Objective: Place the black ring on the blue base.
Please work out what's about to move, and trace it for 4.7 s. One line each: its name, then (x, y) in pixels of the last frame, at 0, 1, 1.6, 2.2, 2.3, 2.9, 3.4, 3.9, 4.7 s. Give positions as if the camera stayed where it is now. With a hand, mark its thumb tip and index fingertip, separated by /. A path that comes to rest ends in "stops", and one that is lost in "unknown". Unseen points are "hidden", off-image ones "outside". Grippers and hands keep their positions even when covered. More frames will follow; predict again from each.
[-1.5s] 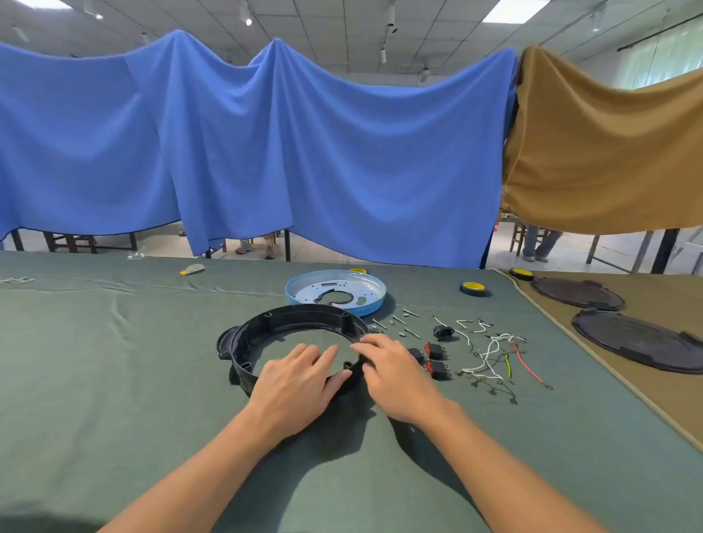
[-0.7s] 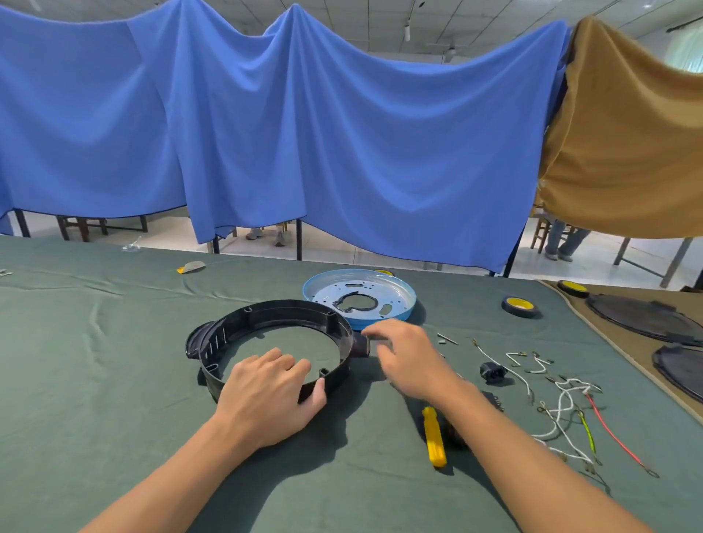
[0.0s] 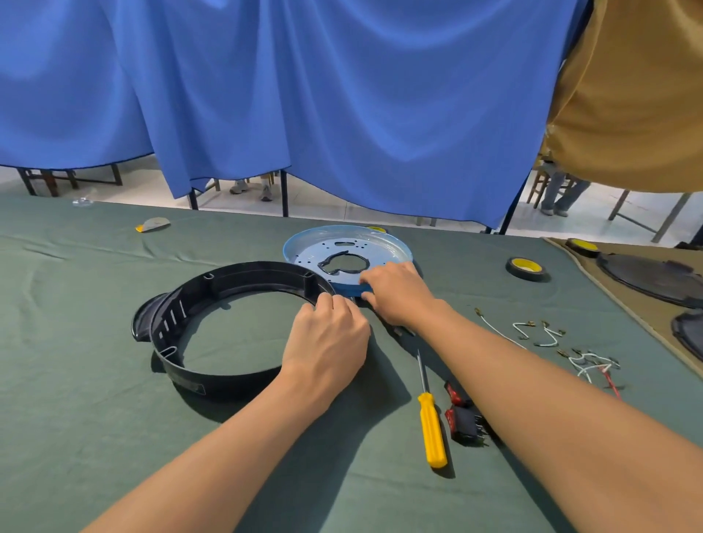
black plastic ring: (247, 327) (284, 298) (283, 309) (283, 309) (283, 309) (283, 309) (283, 309) (283, 309) (286, 301)
round blue base: (347, 260) (410, 237) (454, 219) (375, 362) (373, 365) (362, 449) (303, 453) (287, 458) (313, 468)
left hand: (328, 340)/(332, 344) (380, 295)/(367, 284) (326, 237)/(306, 229) (268, 265)/(274, 309) (271, 277)/(266, 316) (287, 337)/(274, 328) (360, 347)/(352, 314) (360, 370)/(348, 348) (323, 320)/(308, 323)
right hand: (361, 288)/(361, 283) (438, 274)/(432, 269) (552, 236)/(553, 218) (509, 294)/(464, 309) (474, 301)/(453, 309) (446, 375)/(425, 382) (385, 354)/(403, 395) (415, 396)/(411, 378) (345, 404)/(350, 351)

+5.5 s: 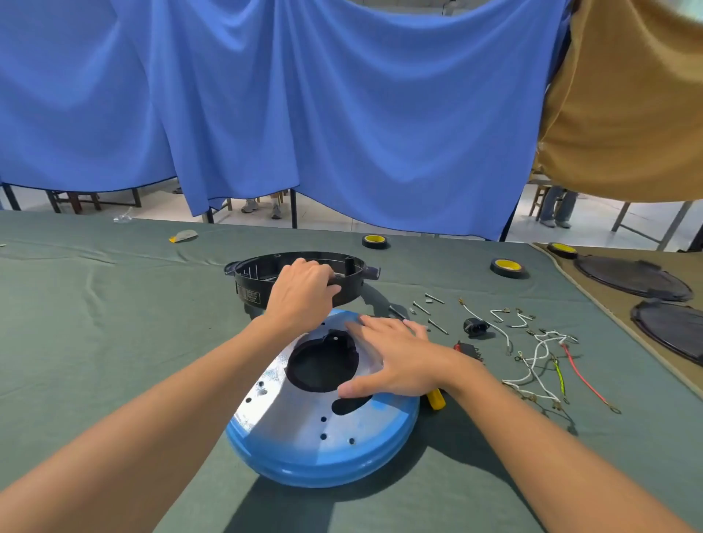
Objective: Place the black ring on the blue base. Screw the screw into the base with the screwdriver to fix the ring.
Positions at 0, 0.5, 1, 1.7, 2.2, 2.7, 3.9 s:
black plastic ring: (301, 279) (314, 290) (424, 233) (424, 235) (384, 266) (340, 332) (311, 334)
left hand: (335, 279)/(328, 279) (346, 295)/(351, 273) (404, 222)/(430, 214) (342, 196)/(365, 194) (312, 206)/(308, 241) (272, 276)/(269, 295) (263, 277)/(249, 302)
right hand: (336, 386)/(342, 322) (341, 367)/(352, 322) (408, 277)/(427, 263) (469, 273)/(470, 272) (449, 282)/(449, 284) (407, 303)/(413, 323) (373, 302)/(389, 318)

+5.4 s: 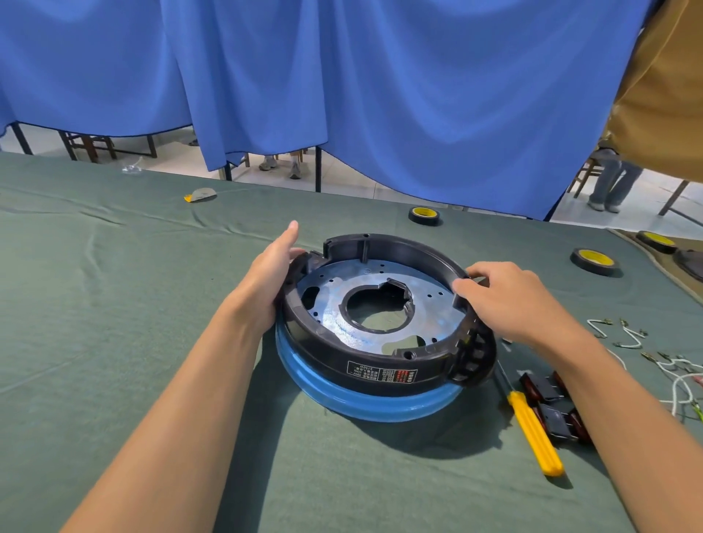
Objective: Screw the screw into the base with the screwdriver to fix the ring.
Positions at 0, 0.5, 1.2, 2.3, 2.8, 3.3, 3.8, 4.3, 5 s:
black plastic ring: (379, 310) (376, 306) (375, 307) (381, 321) (382, 320) (371, 314) (371, 314) (350, 307) (366, 313)
round blue base: (373, 333) (373, 333) (373, 333) (373, 333) (373, 333) (373, 333) (374, 343) (356, 334) (365, 340)
left hand: (300, 224)/(319, 260) (303, 224)/(317, 249) (307, 225)/(326, 260) (306, 240)/(296, 260) (304, 245)/(295, 263) (300, 229)/(294, 253) (309, 223)/(308, 253) (285, 225)/(274, 257) (306, 215)/(292, 254)
right hand: (455, 274)/(458, 299) (461, 272)/(471, 299) (457, 273)/(458, 296) (452, 273)/(446, 291) (453, 268)/(441, 269) (459, 250)/(460, 267) (471, 280)/(497, 267) (450, 257)/(473, 250) (434, 263)/(439, 271)

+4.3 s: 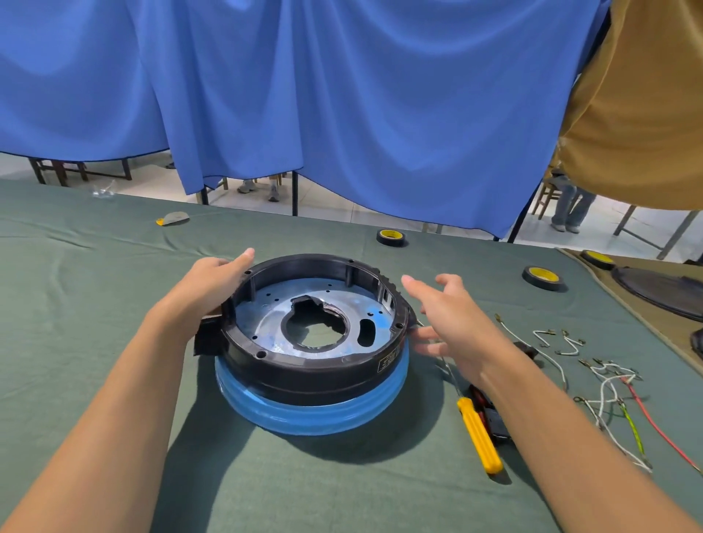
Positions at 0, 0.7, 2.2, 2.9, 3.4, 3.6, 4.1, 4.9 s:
black plastic ring: (314, 324) (329, 330) (330, 333) (328, 336) stops
round blue base: (313, 347) (323, 353) (314, 364) stops
left hand: (253, 247)/(242, 278) (272, 239)/(259, 275) (275, 261)/(276, 277) (273, 258)/(279, 271) (274, 255)/(282, 262) stops
right hand: (403, 275)/(427, 269) (391, 281)/(396, 289) (393, 287)/(390, 292) (387, 282)/(384, 286) (390, 283)/(387, 282) (390, 284)/(387, 281) (387, 283)/(382, 281) (385, 282)/(383, 288)

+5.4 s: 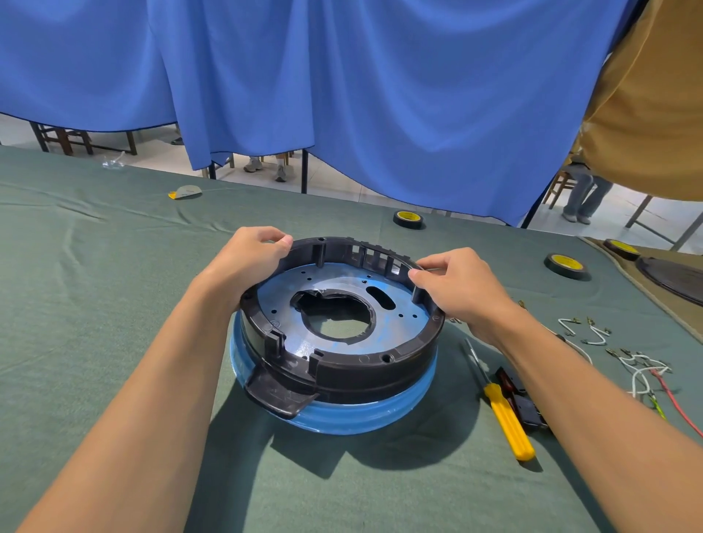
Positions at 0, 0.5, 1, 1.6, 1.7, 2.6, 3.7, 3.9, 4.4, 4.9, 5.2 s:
black plastic ring: (341, 319) (335, 318) (335, 318) (333, 315) (334, 316) (336, 316) (313, 311) (309, 313) (307, 315) (311, 311) (311, 305)
round blue base: (334, 343) (334, 343) (334, 343) (334, 343) (334, 343) (334, 343) (321, 342) (314, 343) (309, 346) (314, 341) (315, 336)
short silver screw: hidden (486, 335) (491, 338) (486, 313) hidden hidden hidden hidden hidden hidden hidden
left hand: (288, 231)/(295, 240) (294, 220)/(286, 240) (465, 300)/(424, 281) (458, 302)/(418, 277) (458, 303)/(421, 270) (455, 304)/(428, 263) (411, 332)/(402, 272) (393, 335)/(393, 271) (398, 374)/(388, 293) (391, 370)/(396, 292) (400, 366)/(406, 283)
right hand: (409, 267)/(411, 280) (463, 265)/(453, 272) (482, 330)/(474, 329) (487, 321)/(484, 319) (474, 301)/(475, 298) (431, 264)/(415, 262) (405, 300)/(412, 295) (403, 312)/(425, 306) (402, 322)/(429, 319) (391, 304)/(400, 311) (415, 295)/(392, 312)

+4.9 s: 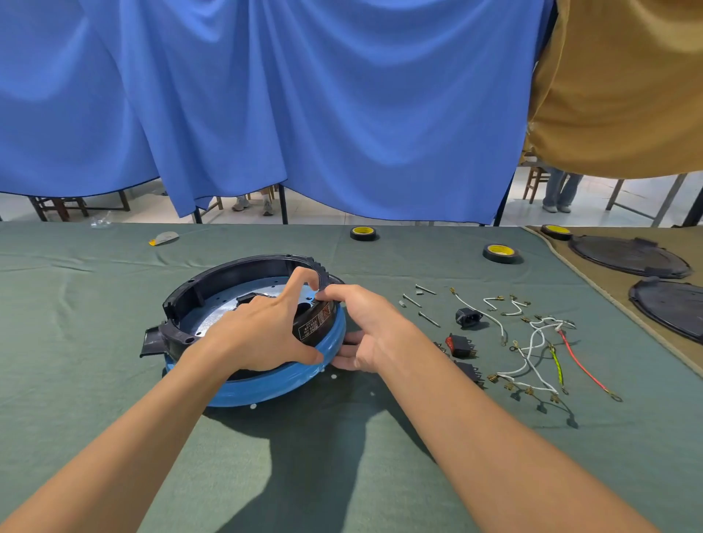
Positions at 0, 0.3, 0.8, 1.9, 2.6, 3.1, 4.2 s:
black plastic ring: (248, 315) (249, 311) (247, 311) (253, 279) (231, 286) (233, 318) (237, 316)
round blue base: (255, 340) (256, 335) (252, 337) (272, 308) (294, 259) (290, 277) (295, 274)
left hand: (322, 356)/(317, 292) (327, 350)/(325, 284) (319, 366)/(313, 299) (320, 295)/(283, 226) (244, 208)/(238, 200) (208, 237)/(253, 235) (216, 229)/(261, 231)
right hand: (312, 301)/(325, 307) (336, 292)/(321, 310) (332, 299)/(318, 314) (328, 265)/(312, 251) (215, 197)/(209, 236) (291, 208)/(299, 240) (386, 269)/(375, 267)

